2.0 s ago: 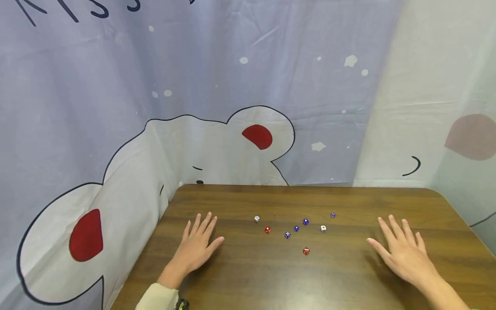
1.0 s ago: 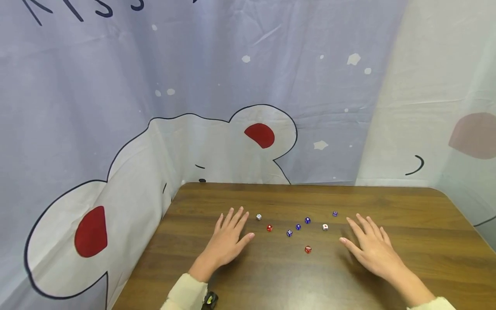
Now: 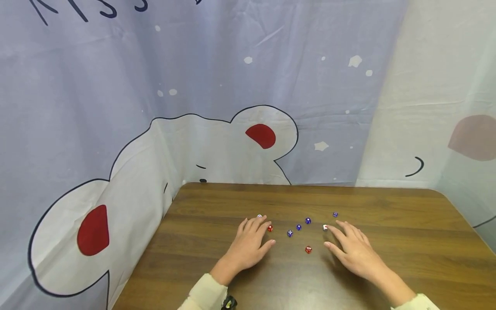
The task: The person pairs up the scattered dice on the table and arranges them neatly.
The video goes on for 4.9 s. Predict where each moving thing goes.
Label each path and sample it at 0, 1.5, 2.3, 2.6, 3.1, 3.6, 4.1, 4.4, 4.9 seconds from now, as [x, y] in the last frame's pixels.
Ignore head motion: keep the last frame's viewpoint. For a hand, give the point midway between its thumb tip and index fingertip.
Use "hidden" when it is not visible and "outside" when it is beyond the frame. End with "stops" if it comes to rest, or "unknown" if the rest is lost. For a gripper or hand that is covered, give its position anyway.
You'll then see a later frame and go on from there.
red die: [308, 250] [308, 250] [308, 250] [309, 250] [306, 254] [305, 258] [305, 260] [305, 261] [302, 268]
left hand: [269, 230] [298, 246] [302, 248] [302, 249] [300, 253] [299, 257] [299, 259] [299, 261] [296, 267]
right hand: [322, 232] [309, 246] [306, 248] [306, 249] [304, 254] [305, 257] [304, 259] [304, 262] [301, 268]

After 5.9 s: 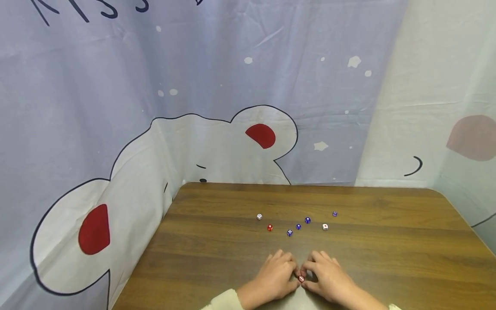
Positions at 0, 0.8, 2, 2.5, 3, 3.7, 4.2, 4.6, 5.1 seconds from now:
red die: [270, 228] [270, 228] [270, 228] [270, 227] [270, 228] [270, 230] [270, 235] [271, 240] [272, 245]
left hand: [295, 279] [286, 266] [266, 226] [267, 227] [268, 228] [266, 231] [266, 236] [266, 240] [268, 245]

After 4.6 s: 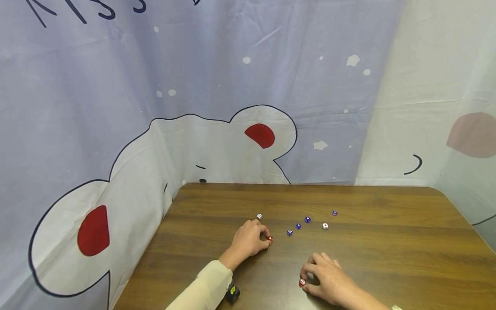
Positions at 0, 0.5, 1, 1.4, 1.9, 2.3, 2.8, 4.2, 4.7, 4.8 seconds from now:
red die: [270, 239] [272, 245] [273, 251] [276, 255] [279, 261] [282, 266] [285, 271] [292, 278] stops
left hand: [266, 240] [268, 245] [268, 250] [271, 255] [275, 261] [277, 266] [279, 270] [286, 280] stops

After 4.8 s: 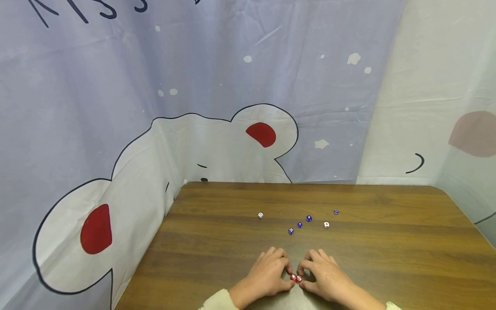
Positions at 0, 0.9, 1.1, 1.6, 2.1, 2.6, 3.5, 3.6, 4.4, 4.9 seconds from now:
blue die: [291, 231] [291, 231] [291, 231] [291, 231] [291, 231] [290, 231] [290, 241] [290, 244] [290, 252] [292, 257]
left hand: [288, 278] [281, 240] [283, 236] [287, 232] [287, 232] [287, 233] [286, 242] [287, 243] [287, 252] [288, 257]

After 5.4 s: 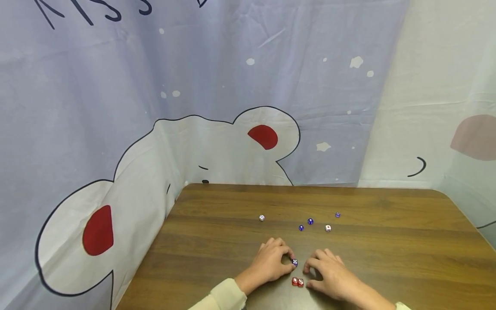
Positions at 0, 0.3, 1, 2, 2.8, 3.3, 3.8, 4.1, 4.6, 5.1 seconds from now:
blue die: [311, 221] [311, 221] [311, 221] [311, 221] [310, 221] [310, 222] [310, 227] [310, 230] [310, 233] [309, 237]
right hand: [302, 278] [304, 269] [308, 243] [308, 220] [307, 221] [306, 222] [306, 227] [307, 231] [308, 234] [306, 238]

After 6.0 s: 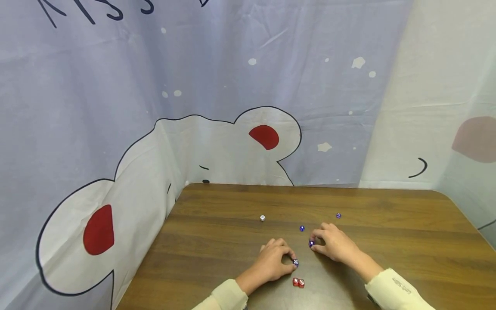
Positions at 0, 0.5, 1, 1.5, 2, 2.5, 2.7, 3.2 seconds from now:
blue die: [312, 244] [312, 249] [313, 253] [311, 257] [309, 262] [308, 264] [306, 264] [303, 265]
right hand: [309, 244] [310, 249] [310, 253] [308, 258] [306, 262] [305, 264] [304, 265] [301, 266]

